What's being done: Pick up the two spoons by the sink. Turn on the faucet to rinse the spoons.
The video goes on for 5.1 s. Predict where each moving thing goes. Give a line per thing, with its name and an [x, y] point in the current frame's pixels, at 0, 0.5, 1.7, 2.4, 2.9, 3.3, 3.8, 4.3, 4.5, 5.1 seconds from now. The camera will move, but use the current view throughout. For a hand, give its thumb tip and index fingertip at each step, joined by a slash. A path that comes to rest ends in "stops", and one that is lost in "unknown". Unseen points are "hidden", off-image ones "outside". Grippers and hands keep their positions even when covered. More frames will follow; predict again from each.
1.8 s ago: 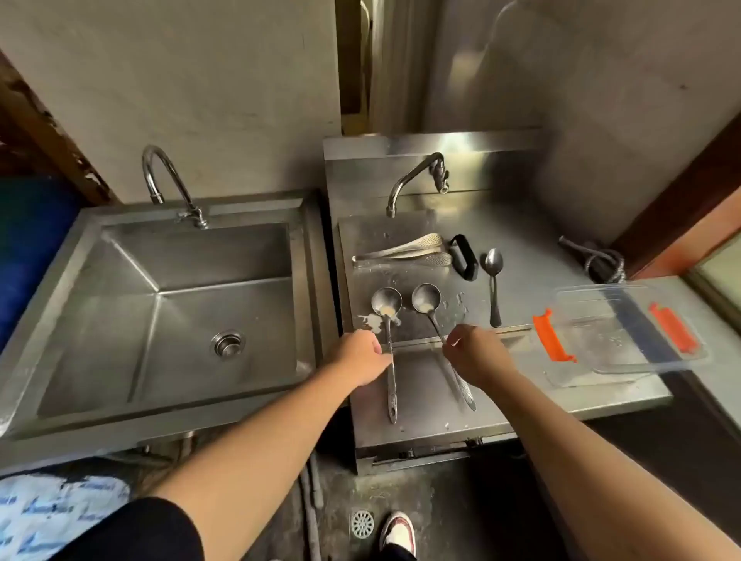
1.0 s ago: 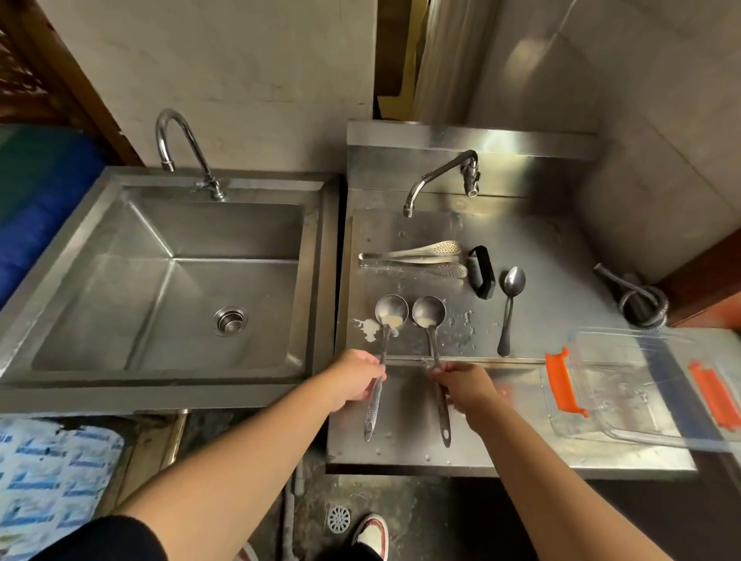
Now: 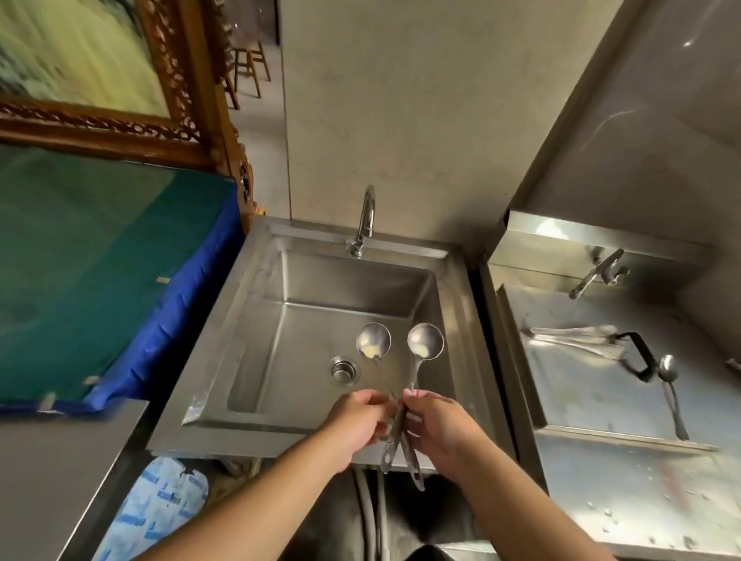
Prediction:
long-handled steel ladle spoon: [390, 393] [374, 353] [368, 299] [362, 297] [358, 295] [358, 295] [355, 293] [353, 289] [356, 289] [361, 292]
long-handled steel ladle spoon: [410, 393] [385, 351] [375, 302] [369, 298] [365, 296] [364, 296] [360, 296] [358, 294] [361, 292] [365, 297]
left hand: [392, 406]/[396, 404] [376, 367]/[380, 364] [349, 255]/[349, 243] [346, 245]/[354, 244] [346, 244]/[353, 244] [347, 243]/[353, 244] [370, 253]/[367, 250] [371, 265]/[359, 259] [362, 258]/[358, 259] [380, 261]/[378, 263]
right hand: [401, 396]/[396, 400] [378, 361]/[372, 368] [370, 308]/[368, 310] [363, 304]/[362, 305] [360, 302]/[358, 302] [359, 301]/[357, 302] [356, 299]/[354, 300] [353, 297]/[351, 295] [356, 297]/[355, 294] [360, 299]/[359, 299]

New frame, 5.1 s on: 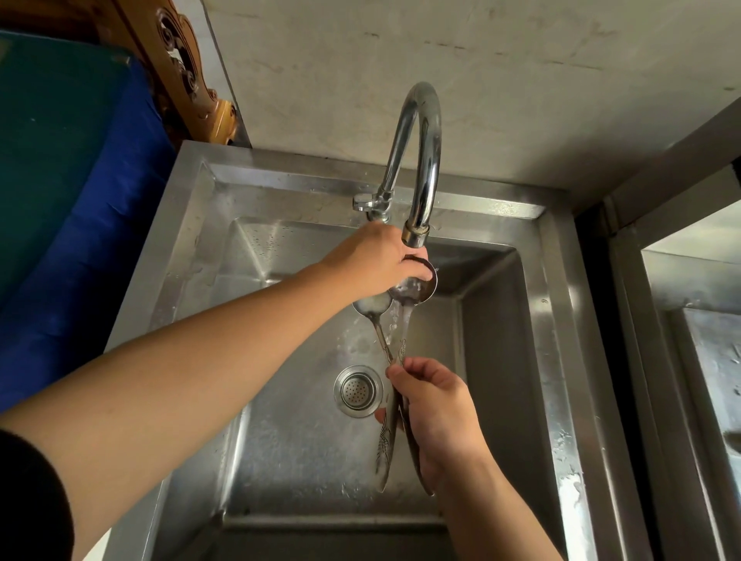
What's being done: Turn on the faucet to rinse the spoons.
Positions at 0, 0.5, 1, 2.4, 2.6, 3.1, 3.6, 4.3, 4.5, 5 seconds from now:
long-handled steel ladle spoon: [390, 359] [391, 353] [394, 354] [406, 353] [406, 356] [410, 359] [407, 356] [399, 353] [396, 357] [399, 349]
long-handled steel ladle spoon: [398, 359] [401, 350] [404, 348] [415, 348] [416, 353] [421, 359] [433, 354] [402, 342] [400, 359] [421, 350]
left hand: [429, 268]/[424, 267] [411, 278]/[431, 256] [398, 245]/[396, 253] [409, 306]/[375, 275] [380, 274]/[370, 279] [386, 301]/[388, 280] [375, 290]/[393, 264] [369, 292]/[376, 280] [385, 287]/[407, 295] [372, 246]/[409, 257]
right hand: [389, 369]/[388, 373] [390, 361]/[389, 365] [394, 361]/[393, 364] [406, 367]/[405, 369] [407, 369]/[407, 370] [413, 372]/[411, 373] [427, 358]/[420, 358] [396, 359]/[400, 358] [389, 366]/[392, 360] [413, 364]/[396, 370]

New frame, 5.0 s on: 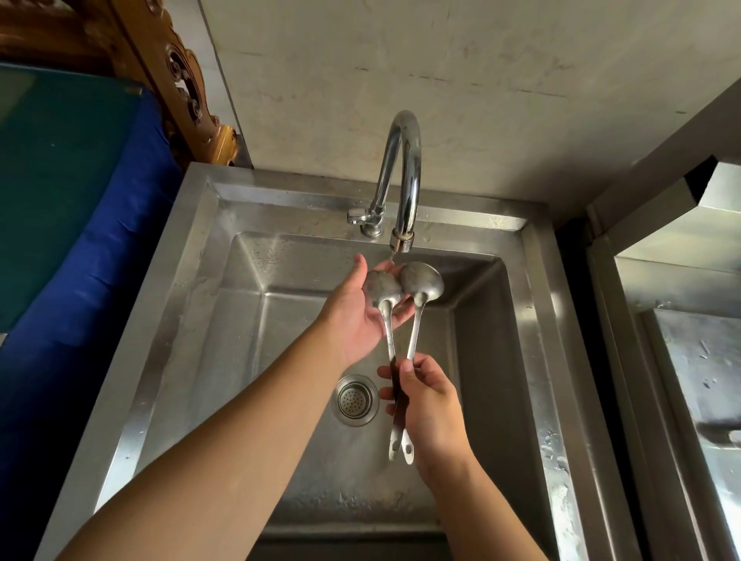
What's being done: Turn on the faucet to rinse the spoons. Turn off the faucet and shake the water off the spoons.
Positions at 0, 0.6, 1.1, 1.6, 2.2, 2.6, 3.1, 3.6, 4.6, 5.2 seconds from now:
long-handled steel ladle spoon: [391, 349] [396, 337] [373, 336] [392, 346] [381, 351] [416, 351] [394, 345] [378, 344] [426, 366] [458, 381]
long-handled steel ladle spoon: [411, 349] [413, 336] [387, 334] [412, 346] [401, 347] [435, 348] [412, 340] [407, 342] [435, 358] [473, 375]
left hand: [365, 255]/[400, 265] [379, 255]/[393, 260] [404, 268]/[372, 276] [392, 243]/[384, 289] [377, 244]/[376, 290] [414, 302]/[413, 276] [362, 256]/[383, 262] [357, 251]/[374, 268] [374, 256]/[364, 230] [370, 291]/[362, 237]
right hand: [404, 363]/[388, 368] [407, 353]/[392, 358] [389, 354]/[376, 364] [408, 366]/[395, 373] [398, 363]/[390, 378] [429, 361]/[418, 369] [405, 348]/[392, 353] [400, 355]/[385, 343] [434, 395]/[428, 383] [465, 408]/[459, 393]

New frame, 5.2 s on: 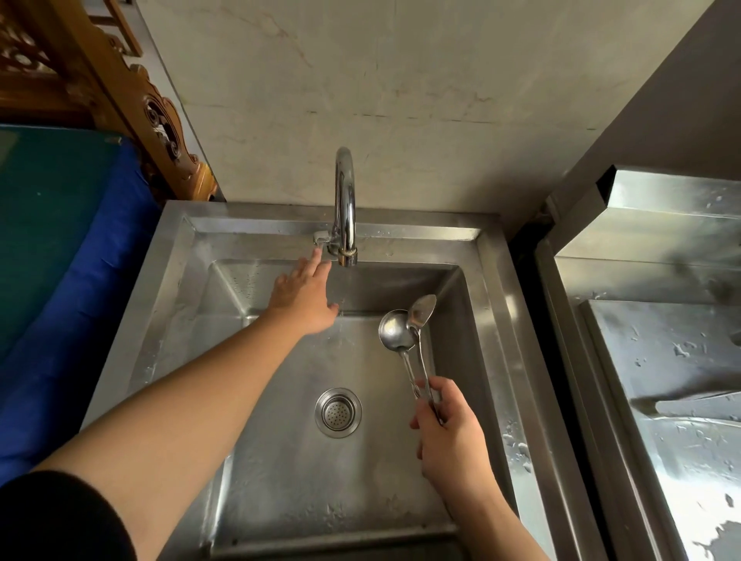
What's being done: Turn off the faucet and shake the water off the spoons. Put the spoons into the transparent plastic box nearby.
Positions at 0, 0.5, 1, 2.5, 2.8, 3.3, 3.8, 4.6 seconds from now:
long-handled steel ladle spoon: [411, 377] [367, 386] [258, 361] outside outside outside outside outside
long-handled steel ladle spoon: [424, 370] [396, 400] [444, 420] hidden hidden hidden hidden outside
left hand: [337, 305]/[326, 257] [377, 386]/[395, 401] [261, 347]/[255, 381] outside outside outside outside outside
right hand: [419, 401]/[412, 388] [391, 412]/[379, 415] [430, 411]/[424, 424] unknown

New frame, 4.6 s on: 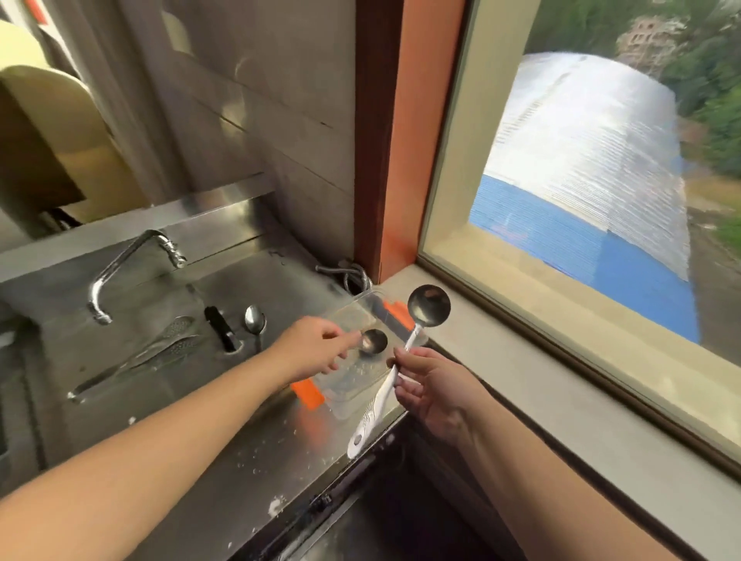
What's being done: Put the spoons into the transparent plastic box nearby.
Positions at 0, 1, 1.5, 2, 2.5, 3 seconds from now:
long-handled steel ladle spoon: [399, 361] [345, 341] [343, 368] [351, 379] stops
left hand: [362, 336]/[348, 353] [282, 374]/[286, 376] [298, 379]/[301, 378] [319, 363]/[309, 370] [321, 390]/[313, 379] [302, 359]/[289, 363]
right hand: [388, 353]/[397, 355] [406, 322]/[393, 304] [376, 336]/[377, 324] [387, 356]/[385, 346] [381, 352]/[384, 341] [366, 324]/[382, 326]

